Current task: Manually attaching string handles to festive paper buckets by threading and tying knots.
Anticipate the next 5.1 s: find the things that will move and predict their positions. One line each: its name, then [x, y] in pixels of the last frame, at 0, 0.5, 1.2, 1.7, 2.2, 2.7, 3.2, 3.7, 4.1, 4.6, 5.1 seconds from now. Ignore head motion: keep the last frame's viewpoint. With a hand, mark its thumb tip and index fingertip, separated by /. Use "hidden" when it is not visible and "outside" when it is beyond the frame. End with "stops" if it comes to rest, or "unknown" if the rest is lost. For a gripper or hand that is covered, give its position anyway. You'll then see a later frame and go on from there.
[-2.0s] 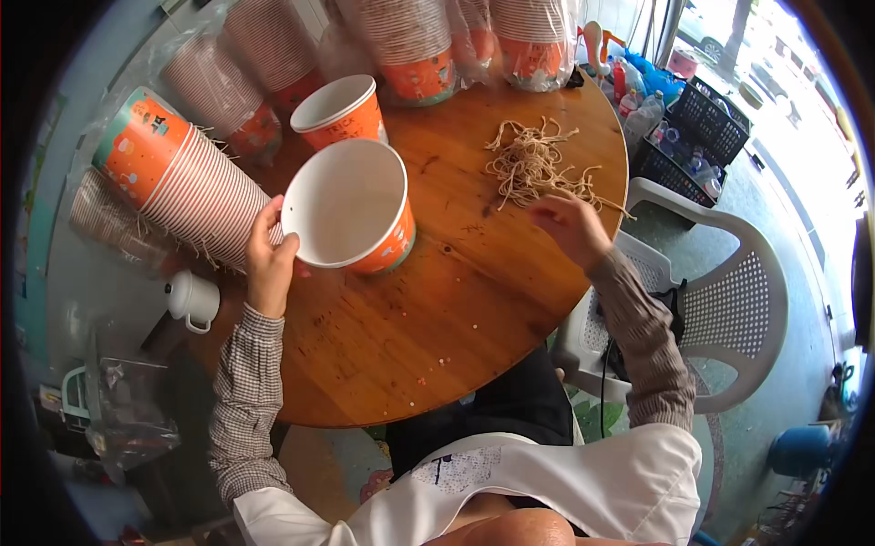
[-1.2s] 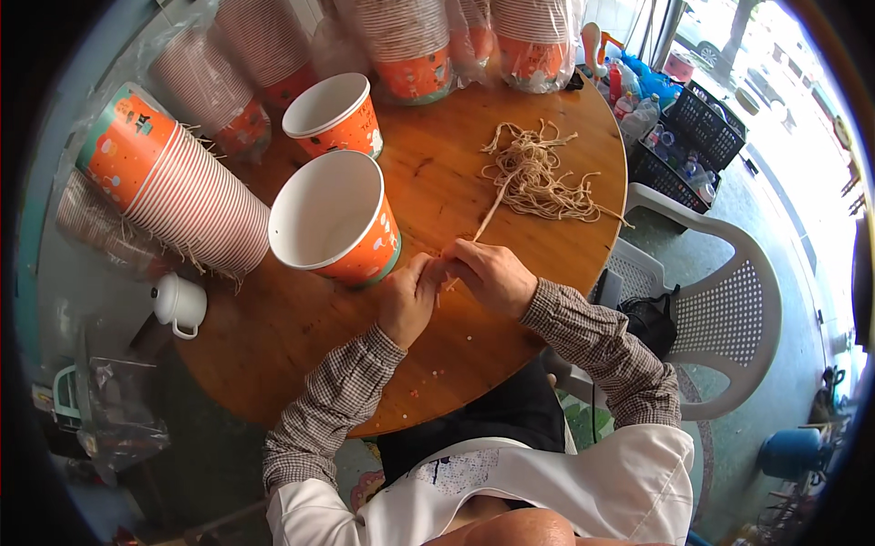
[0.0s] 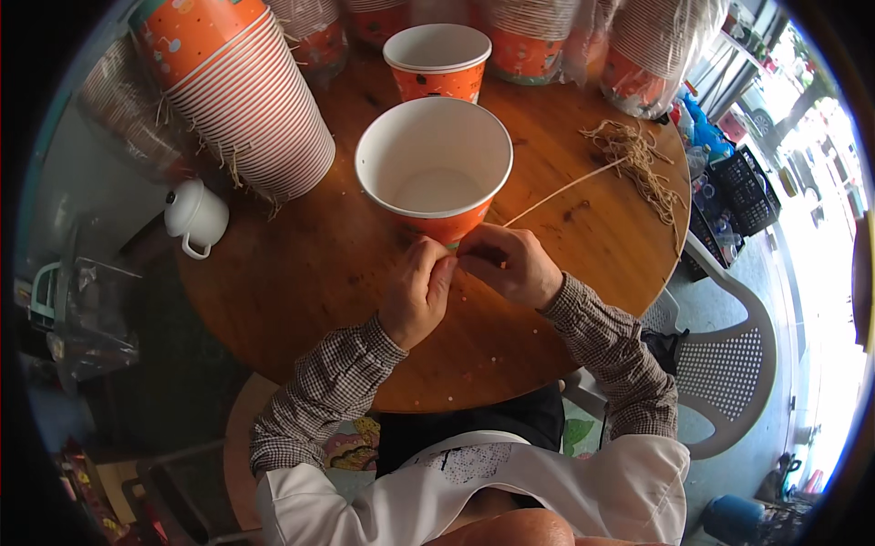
orange paper Halloween bucket: [435, 168] [435, 168] [435, 168] [437, 176] [409, 162] [445, 159] [428, 156] [422, 154] [399, 151] stops
length of tan twine: [533, 207] [541, 211] [575, 197] [581, 191] [524, 204] [522, 229] [520, 228] [525, 219] stops
left hand: [453, 258]/[449, 257] [461, 265]/[451, 262] [474, 240]/[477, 203] [453, 252]/[448, 238] [442, 236]/[432, 210] [448, 234]/[434, 223] [444, 235]/[431, 193] [430, 234]/[429, 210] [420, 216]/[415, 203] [422, 212]/[414, 198] [427, 216]/[419, 195]
right hand: [470, 264]/[468, 252] [478, 265]/[478, 260] [528, 218]/[525, 220] [536, 194]/[533, 193] [463, 261]/[464, 252] [425, 276]/[420, 269] [421, 269]/[424, 260] [441, 232]/[441, 226] [449, 207]/[449, 203] stops

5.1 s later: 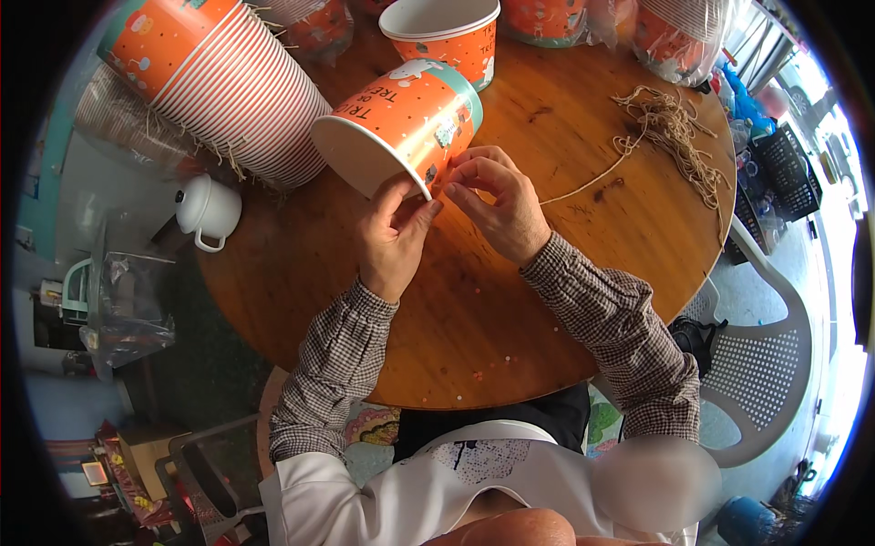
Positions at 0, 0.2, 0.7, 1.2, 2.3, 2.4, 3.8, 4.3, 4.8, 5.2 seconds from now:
orange paper Halloween bucket: [401, 128] [404, 132] [387, 137] [346, 147] [365, 142] [370, 141] [387, 137] [384, 136] [369, 140] [387, 137]
length of tan twine: [550, 201] [549, 201] [543, 204] [512, 174] [537, 173] [537, 174] [569, 156] [573, 155] [561, 165] [568, 164]
left hand: [436, 199]/[426, 176] [443, 205]/[441, 189] [430, 195]/[428, 188] [416, 189]/[416, 175] [434, 197]/[436, 193] [429, 192]/[434, 190] [448, 175]/[459, 189] [447, 173]/[453, 179] [447, 179]/[459, 174] [452, 184]/[462, 181]
right hand: [453, 190]/[456, 183] [452, 195]/[457, 185] [450, 200]/[451, 181] [448, 219]/[442, 187] [462, 192]/[458, 182] [465, 192]/[460, 184] [494, 165]/[488, 163] [497, 158]/[494, 163] [479, 193]/[475, 182] [473, 187]/[473, 173]

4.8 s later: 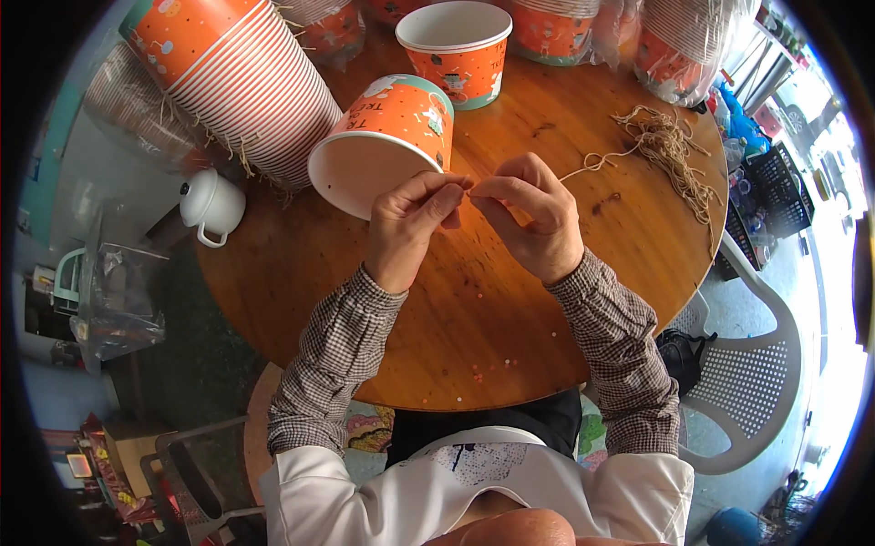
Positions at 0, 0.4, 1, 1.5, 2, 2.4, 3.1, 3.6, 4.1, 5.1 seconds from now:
orange paper Halloween bucket: [384, 145] [399, 143] [386, 145] [390, 145] [401, 144] [401, 146] [403, 147] [402, 148] [420, 134] [377, 114]
length of tan twine: [563, 177] [570, 177] [560, 184] [555, 183] [560, 189] [569, 183] [550, 188] [572, 209] [541, 178] [515, 171]
left hand: [455, 186]/[467, 182] [460, 191]/[469, 190] [462, 193]/[460, 188] [456, 193]/[460, 198] [454, 187]/[465, 197] [459, 194]/[463, 196] [468, 205]/[470, 184] [467, 210]/[472, 198] [431, 203]/[435, 199] [350, 166]/[362, 144]
right hand: [485, 202]/[483, 190] [479, 195]/[479, 182] [481, 203]/[484, 194] [480, 205]/[479, 194] [476, 203]/[477, 190] [494, 185]/[496, 179] [481, 198]/[483, 189] [479, 216]/[482, 198] [573, 147]/[577, 136] [620, 139]/[610, 126]

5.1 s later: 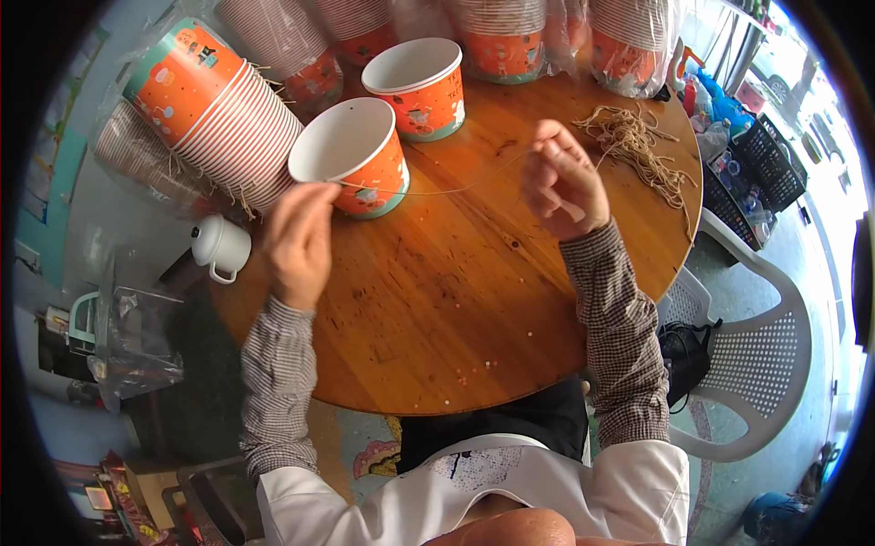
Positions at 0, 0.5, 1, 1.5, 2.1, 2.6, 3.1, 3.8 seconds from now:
orange paper Halloween bucket: [351, 157] [351, 157] [351, 157] [351, 157] [351, 157] [351, 157] [341, 153] [406, 178]
length of tan twine: [458, 190] [434, 211] [411, 210] [386, 219] [378, 220] [379, 216] [437, 154] [443, 123]
left hand: [325, 204]/[331, 185] [442, 224]/[480, 262] [442, 230]/[430, 242] [420, 218]/[421, 242] [422, 221]/[417, 231] [429, 224]/[426, 220] [413, 140]/[390, 101] [397, 218]/[383, 174]
right hand: [550, 142]/[537, 132] [485, 172]/[473, 171] [450, 198]/[440, 215] [439, 226]/[441, 236] [441, 226]/[446, 232] [447, 215]/[451, 222] [546, 149]/[538, 146] [549, 128]/[544, 122]

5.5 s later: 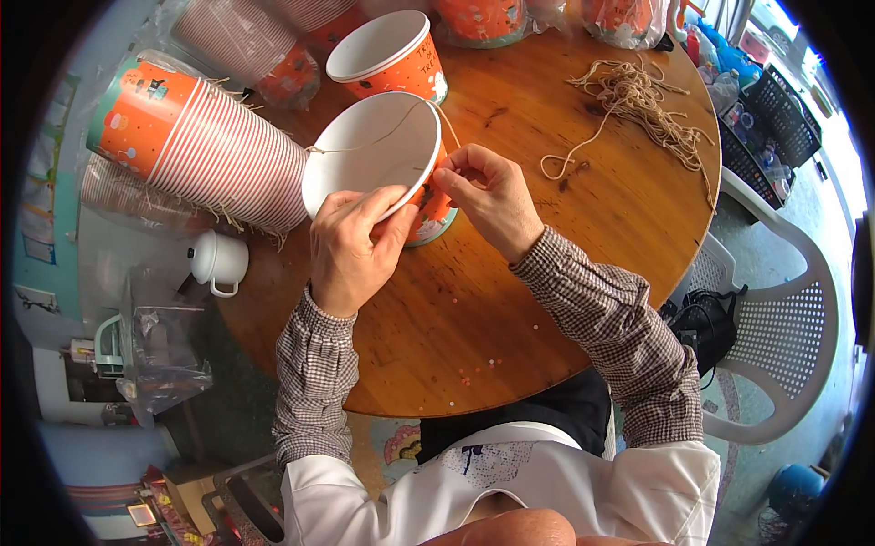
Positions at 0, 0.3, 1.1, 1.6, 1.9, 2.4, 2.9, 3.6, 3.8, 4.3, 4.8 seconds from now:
orange paper Halloween bucket: [383, 167] [377, 174] [386, 175] [377, 181] [380, 181] [387, 176] [391, 172] [381, 173] [382, 173] [389, 176] [402, 191]
length of tan twine: [413, 106] [409, 111] [403, 143] [387, 169] [404, 151] [401, 151] [413, 152] [417, 150] [419, 152] [433, 165] [411, 171]
left hand: [403, 203]/[399, 188] [407, 177]/[413, 158] [399, 182]/[401, 175] [419, 197]/[407, 161] [417, 179]/[416, 169] [425, 174]/[433, 175] [449, 198]/[449, 195] [413, 159]/[423, 157] [414, 159]/[422, 159] [426, 173]/[428, 168] [389, 162]/[393, 175]
right hand: [439, 173]/[442, 176] [436, 184]/[443, 180] [426, 208]/[434, 166] [433, 200]/[430, 183] [434, 187]/[439, 162] [440, 189]/[449, 158] [459, 169]/[455, 154] [447, 171]/[438, 161] [447, 169]/[441, 159] [465, 144]/[459, 151] [454, 174]/[455, 160]

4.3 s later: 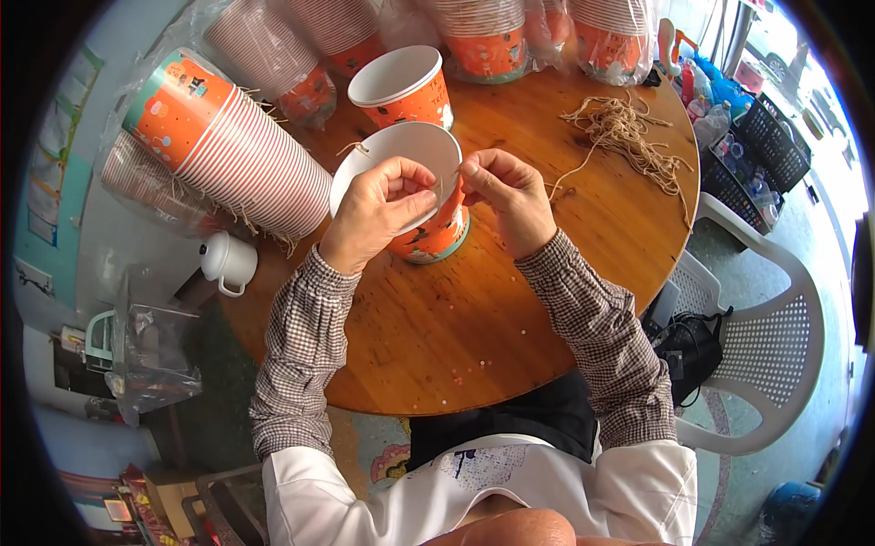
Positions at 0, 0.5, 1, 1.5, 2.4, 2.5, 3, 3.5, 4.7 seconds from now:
orange paper Halloween bucket: [402, 190] [413, 202] [405, 202] [409, 203] [405, 199] [405, 200] [408, 201] [408, 201] [427, 200]
length of tan twine: [440, 183] [422, 186] [427, 219] [435, 182] [434, 199] [432, 202] [436, 188] [442, 188] [447, 162]
left hand: [434, 189]/[436, 186] [405, 176]/[407, 188] [432, 189]/[443, 191] [427, 189]/[438, 188] [431, 194]/[432, 194] [426, 192]/[432, 194] [424, 184]/[437, 185] [435, 195]/[437, 188] [460, 211]/[451, 205]
right hand: [468, 167]/[462, 173] [458, 190]/[459, 179] [450, 210]/[450, 196] [450, 194]/[446, 183] [451, 200]/[455, 193] [450, 202]/[453, 192] [452, 196]/[457, 183] [461, 187]/[465, 175] [461, 190]/[463, 181]

